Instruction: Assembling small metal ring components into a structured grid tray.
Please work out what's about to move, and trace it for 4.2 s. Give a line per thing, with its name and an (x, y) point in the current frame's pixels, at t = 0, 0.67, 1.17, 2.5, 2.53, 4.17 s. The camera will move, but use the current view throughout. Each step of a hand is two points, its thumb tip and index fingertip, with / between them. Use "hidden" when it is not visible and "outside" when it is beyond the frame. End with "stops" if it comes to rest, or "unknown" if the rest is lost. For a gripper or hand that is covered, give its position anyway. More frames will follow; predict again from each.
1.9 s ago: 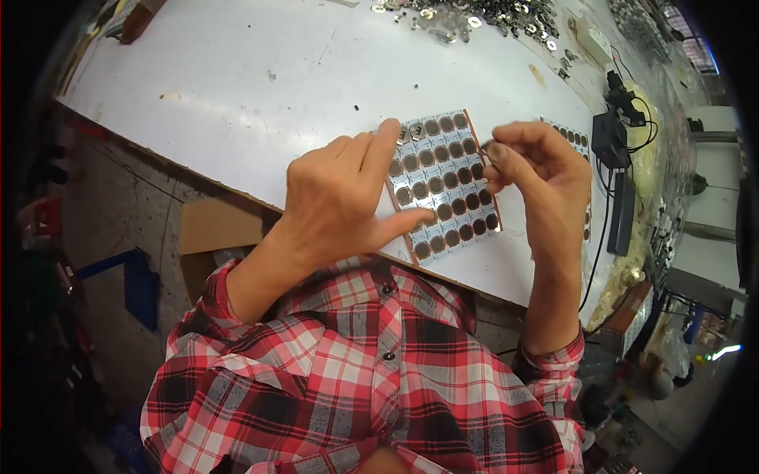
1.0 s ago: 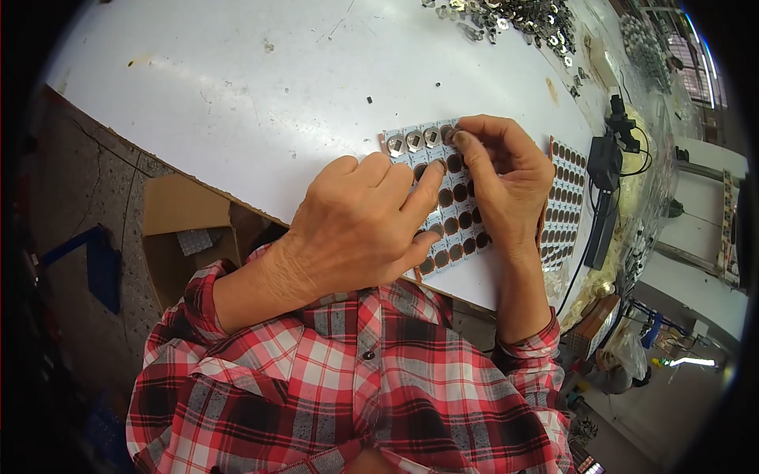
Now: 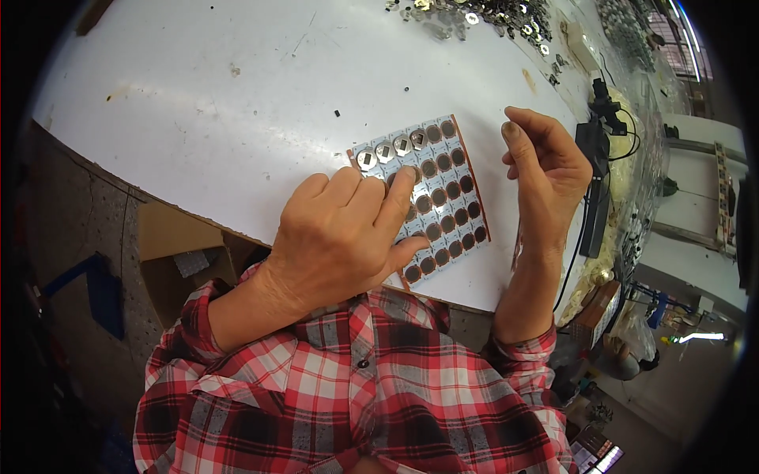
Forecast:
round metal clip: hidden hidden hidden (495, 175) (492, 175) (437, 136)
left hand: (418, 240)/(411, 173) (403, 225)/(403, 180) (399, 228)/(393, 187) (387, 220)/(391, 182) (387, 221)/(392, 181) (408, 229)/(414, 179)
right hand: (511, 123)/(515, 107) (512, 41)/(498, 23) (521, 76)/(517, 69) (498, 174)/(498, 164) (495, 178)/(495, 168) (448, 140)/(455, 119)

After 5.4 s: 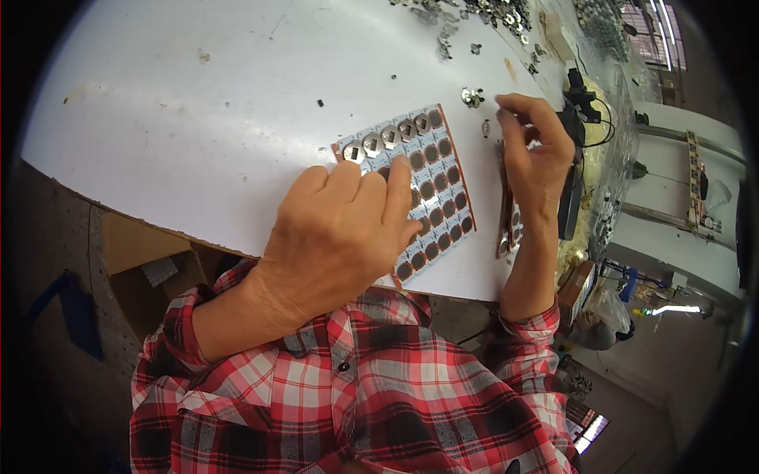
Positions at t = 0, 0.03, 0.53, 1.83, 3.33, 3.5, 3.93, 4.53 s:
grid circuit board with round pads: (408, 192) (408, 194) (410, 193) (410, 194) (398, 192) (419, 197) (419, 165) (411, 208)
round metal clip: (477, 98) (477, 98) (496, 122) (438, 121) (434, 127) stops
round metal clip: (486, 128) (486, 128) (486, 128) hidden (471, 123) (469, 134) (461, 173) (438, 265)
left hand: (395, 228)/(403, 165) (395, 228)/(404, 165) (394, 225)/(402, 167) (410, 242)/(408, 169) (365, 223)/(357, 222) (393, 227)/(380, 214) (386, 169)/(376, 155) (423, 252)/(423, 250)
right hand: (508, 115)/(506, 101) (504, 115)/(500, 101) (502, 114)/(498, 97) (447, 120)/(446, 108) (482, 123)/(488, 110) (486, 129)/(492, 129) (478, 97)/(481, 93) (465, 238)/(463, 221)

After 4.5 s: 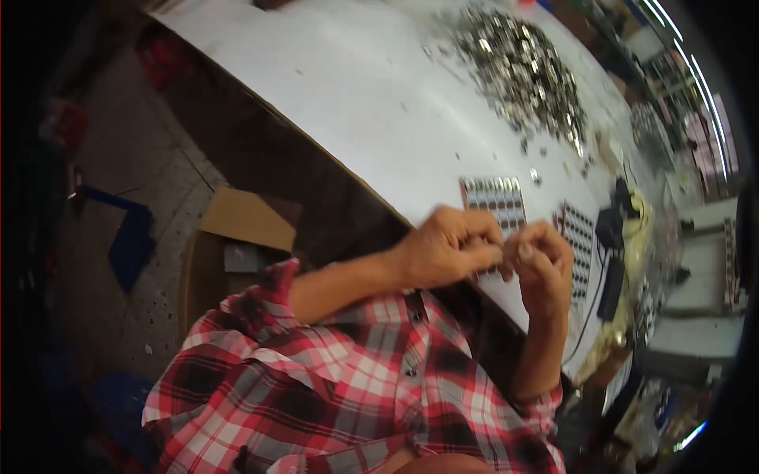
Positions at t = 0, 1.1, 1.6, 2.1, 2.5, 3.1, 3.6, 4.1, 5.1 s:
round metal clip: (505, 251) (474, 210) stops
round metal clip: (537, 180) (537, 180) (537, 180) (545, 194) (511, 204) (483, 209) stops
round metal clip: (534, 174) (534, 174) (534, 174) (534, 174) (534, 174) (534, 174) (534, 174) (537, 183) (493, 210)
left hand: (496, 254)/(496, 254) (471, 265)/(468, 242) (466, 262)/(468, 237) (464, 262)/(471, 233) (464, 262)/(471, 232) (467, 265)/(471, 235) stops
right hand: (522, 247)/(522, 243) (483, 223)/(480, 213) (505, 213)/(503, 201) (549, 193)/(546, 187) (516, 208)/(517, 194) (490, 218)/(492, 206) (491, 221)/(489, 210) (543, 194)/(541, 179) (499, 214)/(500, 204)

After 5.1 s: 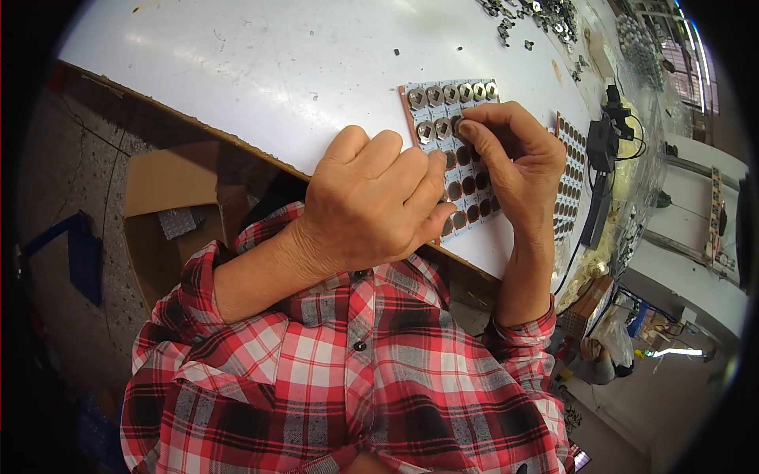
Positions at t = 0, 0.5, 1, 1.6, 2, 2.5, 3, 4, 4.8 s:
round metal clip: hidden hidden hidden hidden (523, 113) (487, 122) (467, 121) (476, 124) (463, 122)
round metal clip: hidden hidden (516, 39) (502, 56) (492, 69) stops
left hand: (430, 206)/(427, 162) (434, 206)/(429, 167) (429, 204)/(426, 162) (427, 202)/(423, 161) (427, 204)/(422, 165) (423, 193)/(439, 159) (423, 195)/(445, 156) (423, 196)/(444, 153) (432, 201)/(439, 158)
right hand: (467, 126)/(468, 111) (463, 135)/(459, 115) (519, 49)/(518, 39) (530, 43)/(532, 45) (531, 112)/(521, 102) (497, 118)/(490, 106) (476, 122)/(475, 107) (474, 129)/(475, 112) (470, 126)/(472, 113)

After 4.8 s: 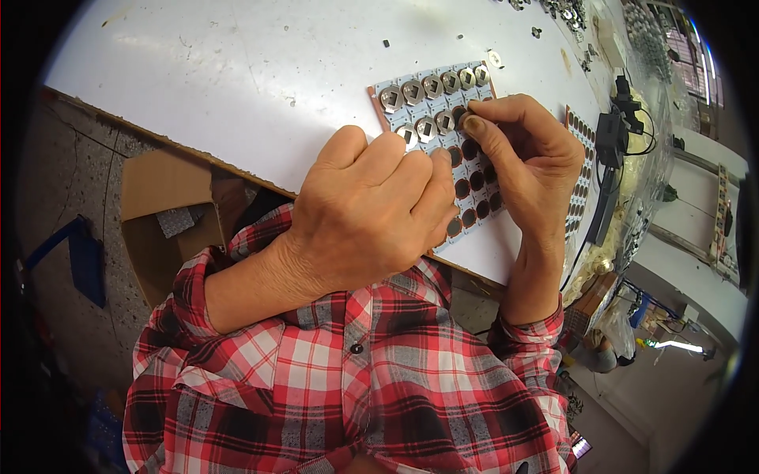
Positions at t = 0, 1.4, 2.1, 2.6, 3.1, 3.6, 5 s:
round metal clip: (495, 59) (495, 59) (505, 83) (497, 92) (509, 93) (481, 115) (481, 117)
right hand: (472, 122)/(474, 107) (472, 137)/(465, 112) (525, 90)/(517, 79) (513, 102)/(501, 81) (525, 95)/(519, 80) (493, 102)/(485, 99) (492, 120)/(488, 101)

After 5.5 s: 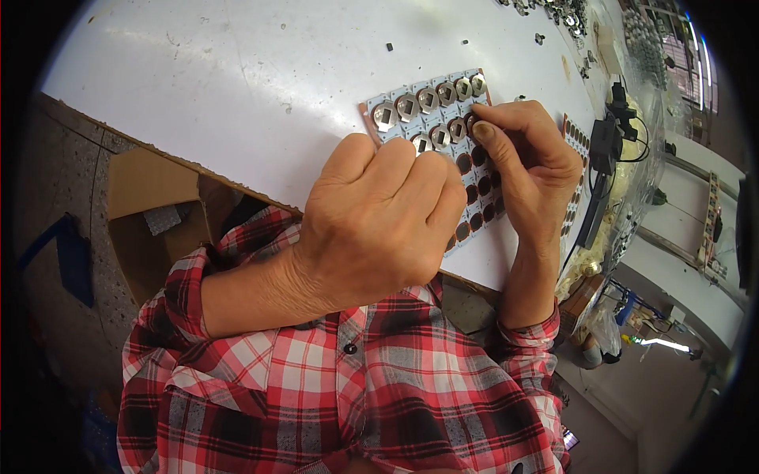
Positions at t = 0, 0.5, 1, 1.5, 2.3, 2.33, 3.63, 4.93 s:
round metal clip: (521, 98) (521, 98) (518, 102) (523, 129) (487, 117) stops
left hand: (431, 199)/(445, 163) (429, 192)/(443, 156) (428, 194)/(448, 156) (423, 191)/(447, 156) (424, 194)/(447, 157) (424, 194)/(447, 157) (440, 198)/(449, 156) (431, 255)/(413, 204)
right hand: (480, 126)/(482, 109) (475, 133)/(473, 114) (527, 114)/(524, 96) (524, 133)/(515, 111) (495, 123)/(494, 94) (492, 124)/(492, 94) (496, 121)/(507, 81) (433, 176)/(434, 157)

